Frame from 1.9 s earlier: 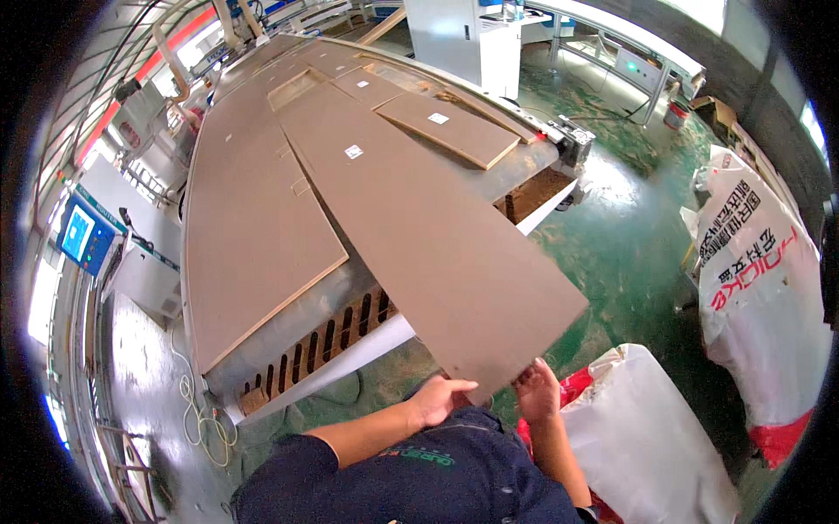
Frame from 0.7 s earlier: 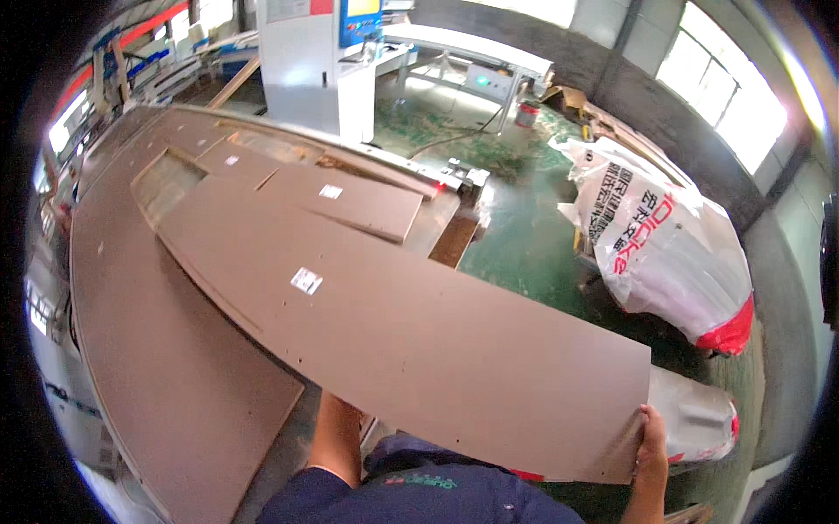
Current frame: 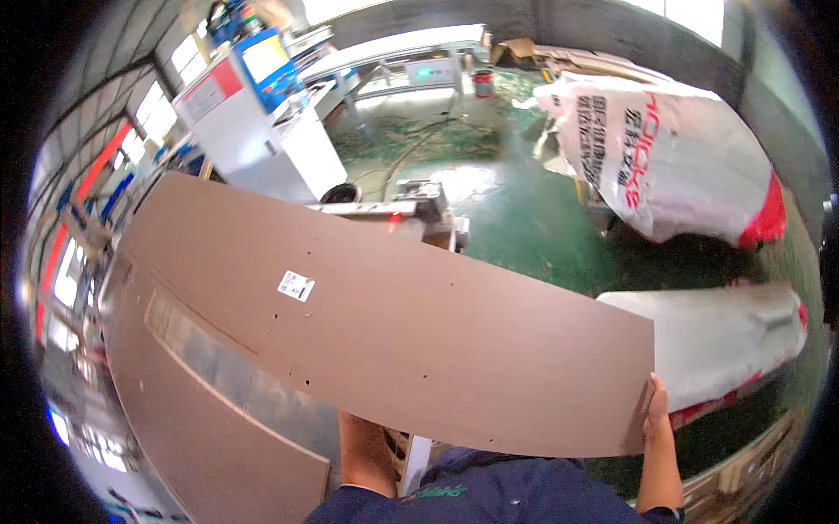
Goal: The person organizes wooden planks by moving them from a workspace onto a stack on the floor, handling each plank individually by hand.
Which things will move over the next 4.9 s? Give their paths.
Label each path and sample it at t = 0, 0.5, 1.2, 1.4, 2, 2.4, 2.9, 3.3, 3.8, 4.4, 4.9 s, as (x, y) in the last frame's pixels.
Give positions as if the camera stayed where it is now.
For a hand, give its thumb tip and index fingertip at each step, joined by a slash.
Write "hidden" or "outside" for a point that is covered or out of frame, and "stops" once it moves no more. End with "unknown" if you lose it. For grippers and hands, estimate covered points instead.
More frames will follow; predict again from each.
long brown plank with white label: (361, 301) (429, 240) (515, 193) (512, 169) (464, 126) (462, 114) (477, 87) (502, 78) (553, 74) (585, 73) (599, 67)
right hand: (655, 374)/(640, 372) (705, 326)/(685, 324) (711, 219)/(699, 236) (691, 174)/(679, 187) (614, 85)/(604, 92) (581, 61)/(575, 69) (576, 56)/(570, 62) (573, 54)/(565, 59) (564, 52)/(564, 58) (537, 41)/(539, 49) (546, 34)/(547, 41)

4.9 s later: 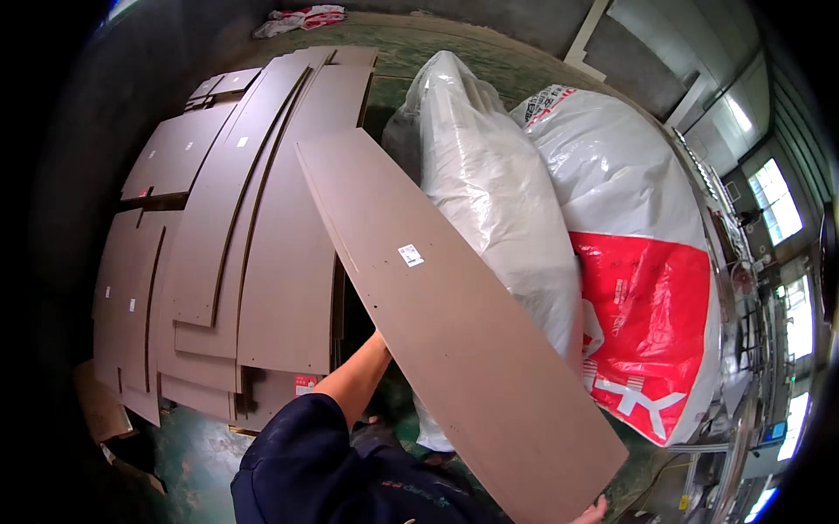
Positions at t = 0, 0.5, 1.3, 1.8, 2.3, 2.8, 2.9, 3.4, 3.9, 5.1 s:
long brown plank with white label: (433, 288) (405, 243) (295, 183) (315, 195) stops
right hand: (608, 480)/(594, 472) (554, 456)/(544, 446) (312, 369)/(304, 362) (382, 317)/(378, 318) (440, 310)/(441, 312) (394, 241)/(392, 242) (398, 236)/(396, 237) (379, 162)/(378, 165) (384, 164)/(384, 167) (373, 102)/(374, 118)

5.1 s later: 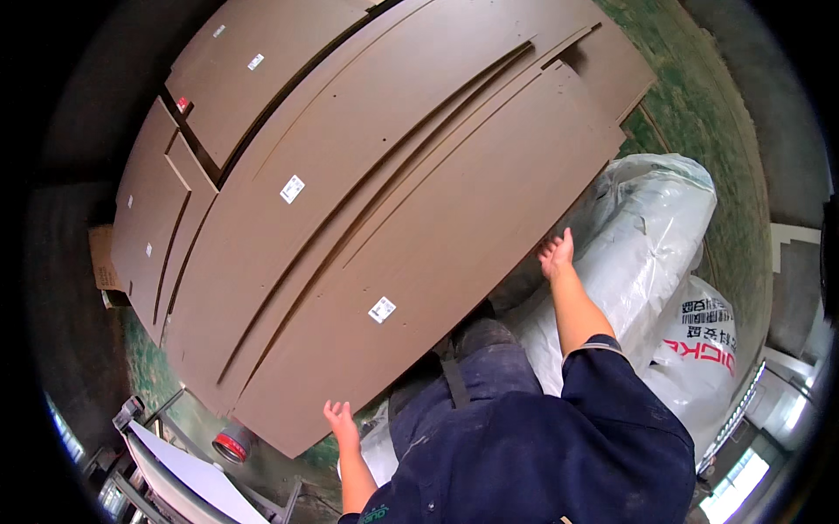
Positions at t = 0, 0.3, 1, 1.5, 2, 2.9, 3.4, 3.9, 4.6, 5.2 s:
long brown plank with white label: (413, 269) (421, 279) (421, 279) (422, 275) (419, 271) (432, 296) (436, 294) (417, 293) (410, 306) (410, 306)
long brown plank with white label: (315, 190) (315, 190) (315, 190) (315, 190) (315, 190) (330, 191) (343, 192) (327, 196) (324, 201) (308, 217)
left hand: (344, 405)/(329, 401) (363, 402)/(354, 399) (364, 391)/(358, 389) (365, 383)/(358, 380) (346, 359)/(341, 357) (318, 109)/(293, 107) (327, 117)/(303, 112) (298, 136)/(280, 131) (252, 201)/(239, 206) (295, 326)/(280, 337)
right hand: (566, 228)/(551, 237) (571, 219)/(549, 217) (568, 217)/(546, 213) (568, 211)/(556, 207) (566, 207)/(556, 203) (579, 220)/(567, 216) (579, 222)/(567, 217) (581, 215)/(564, 212) (515, 271)/(517, 268) (470, 148)/(474, 131)

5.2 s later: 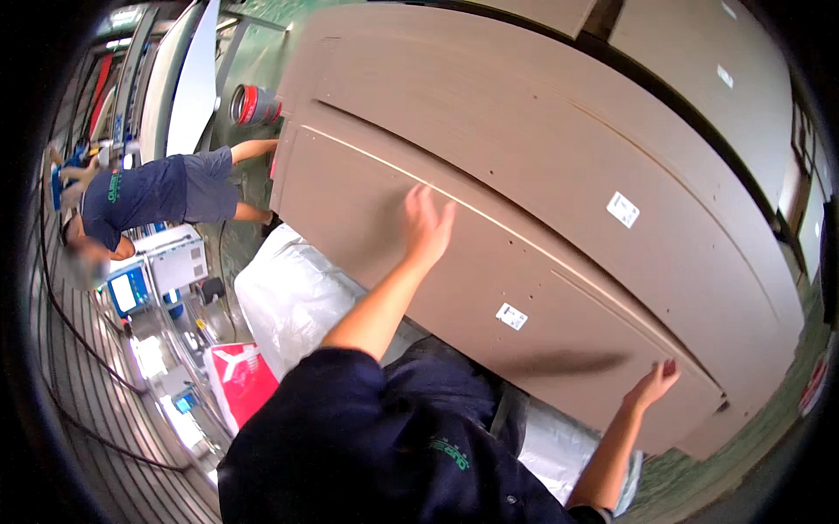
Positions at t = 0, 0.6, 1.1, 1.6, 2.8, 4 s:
long brown plank with white label: (498, 299) (505, 288) (506, 287) (513, 298) (519, 304) (522, 249)
long brown plank with white label: (593, 203) (590, 183) (577, 195) (587, 217) (605, 215) (586, 176)
left hand: (452, 206)/(429, 184) (458, 323)/(452, 341) (475, 333)/(481, 347) (497, 358)/(503, 363) (470, 342)/(480, 357) (401, 368)/(406, 367)
right hand: (661, 363)/(674, 358) (596, 147)/(610, 118) (588, 161)/(598, 128) (585, 166)/(601, 139) (607, 174)/(635, 153) (574, 340)/(583, 338)

